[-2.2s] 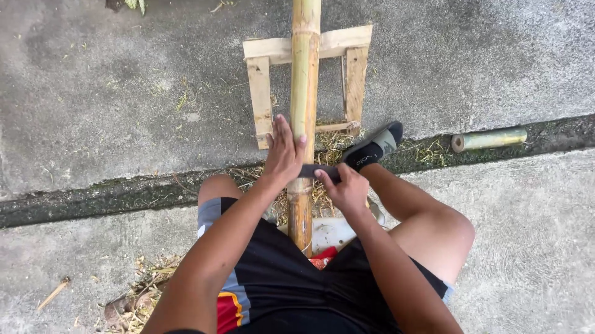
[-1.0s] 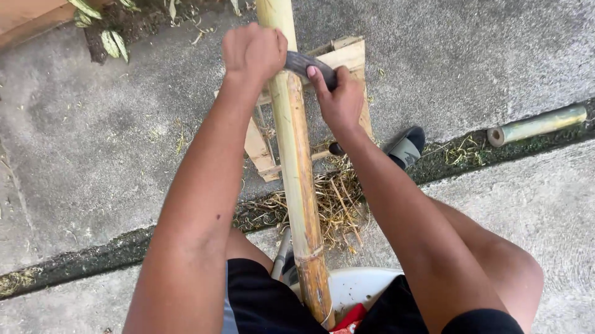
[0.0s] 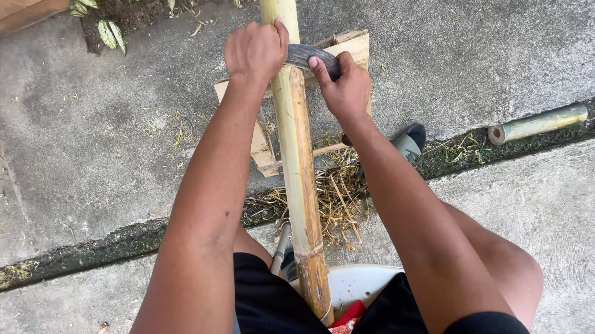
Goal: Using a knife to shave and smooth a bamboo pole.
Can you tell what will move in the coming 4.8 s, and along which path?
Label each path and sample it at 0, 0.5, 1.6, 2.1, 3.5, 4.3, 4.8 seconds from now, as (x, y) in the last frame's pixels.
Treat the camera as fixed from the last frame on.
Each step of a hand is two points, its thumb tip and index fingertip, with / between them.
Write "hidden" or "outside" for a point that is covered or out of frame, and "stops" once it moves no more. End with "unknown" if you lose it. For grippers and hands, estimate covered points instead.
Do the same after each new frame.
curved knife with wooden handle: (324, 61) (328, 76) (323, 152) (330, 185) (336, 239) (334, 136) (326, 68)
left hand: (278, 20)/(270, 51) (283, 39)/(276, 72) (277, 123)/(272, 155) (287, 160)/(281, 180) (291, 225)/(290, 243) (289, 100)/(280, 127) (279, 24)/(275, 54)
right hand: (310, 59)/(334, 78) (313, 74)/(338, 90) (309, 152)/(332, 157) (317, 188)/(338, 187) (323, 245)/(346, 242) (317, 145)/(340, 147) (306, 74)/(336, 84)

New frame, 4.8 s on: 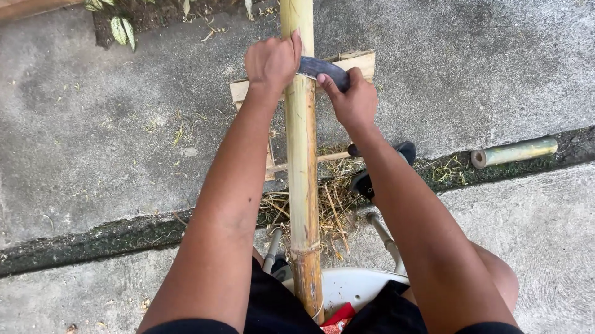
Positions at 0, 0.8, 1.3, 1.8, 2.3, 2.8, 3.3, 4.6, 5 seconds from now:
curved knife with wooden handle: (335, 75) (337, 139) (337, 188) (339, 226) (344, 258) (377, 219) (390, 228) (391, 206) (396, 196)
long bamboo pole: (301, 135) (301, 135) (301, 135) (301, 135) (301, 135) (300, 148) (305, 144) (310, 153) (309, 144)
left hand: (298, 32)/(289, 59) (298, 107)/(292, 134) (297, 161)/(292, 183) (299, 201)/(294, 219) (303, 241)/(299, 252) (312, 243)/(286, 225) (328, 259)/(287, 224) (335, 257)/(303, 217) (329, 192)/(287, 171)
right hand: (317, 78)/(342, 90) (321, 145)/(346, 150) (321, 195)/(347, 194) (324, 234)/(349, 232) (332, 262)/(355, 260) (377, 228)/(375, 236) (394, 233)/(389, 245) (390, 216)/(391, 220) (395, 213)/(397, 219)

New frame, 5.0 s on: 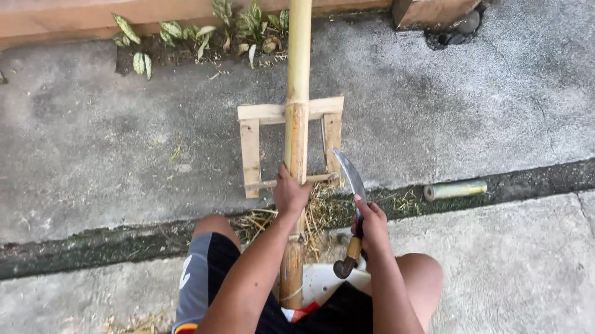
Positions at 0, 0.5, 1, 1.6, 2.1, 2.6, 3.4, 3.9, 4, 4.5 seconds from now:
curved knife with wooden handle: (358, 191) (364, 180) (370, 180) (351, 171) (323, 108) (321, 109) (321, 107) (321, 110) stops
left hand: (307, 188)/(276, 168) (312, 194)/(286, 177) (311, 192)/(283, 174) (301, 147)/(281, 138) (304, 85)/(293, 105) (298, 90)/(295, 114) stops
right hand: (356, 204)/(358, 211) (364, 188)/(362, 194) (373, 187)/(369, 195) (351, 176)/(351, 192) (306, 110)/(333, 115) (307, 115)/(333, 115) (305, 112)/(333, 114) (305, 113)/(334, 120) (306, 114)/(333, 122) (305, 118)/(332, 126)

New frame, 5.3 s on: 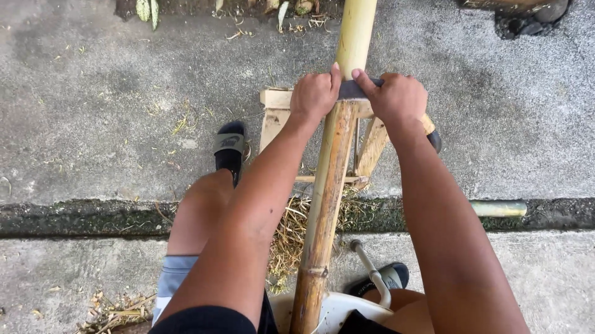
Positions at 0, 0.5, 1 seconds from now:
curved knife with wooden handle: (368, 88) (366, 104) (364, 97)
right hand: (353, 74)/(381, 101) (353, 90)/(375, 111) (355, 82)/(376, 103)

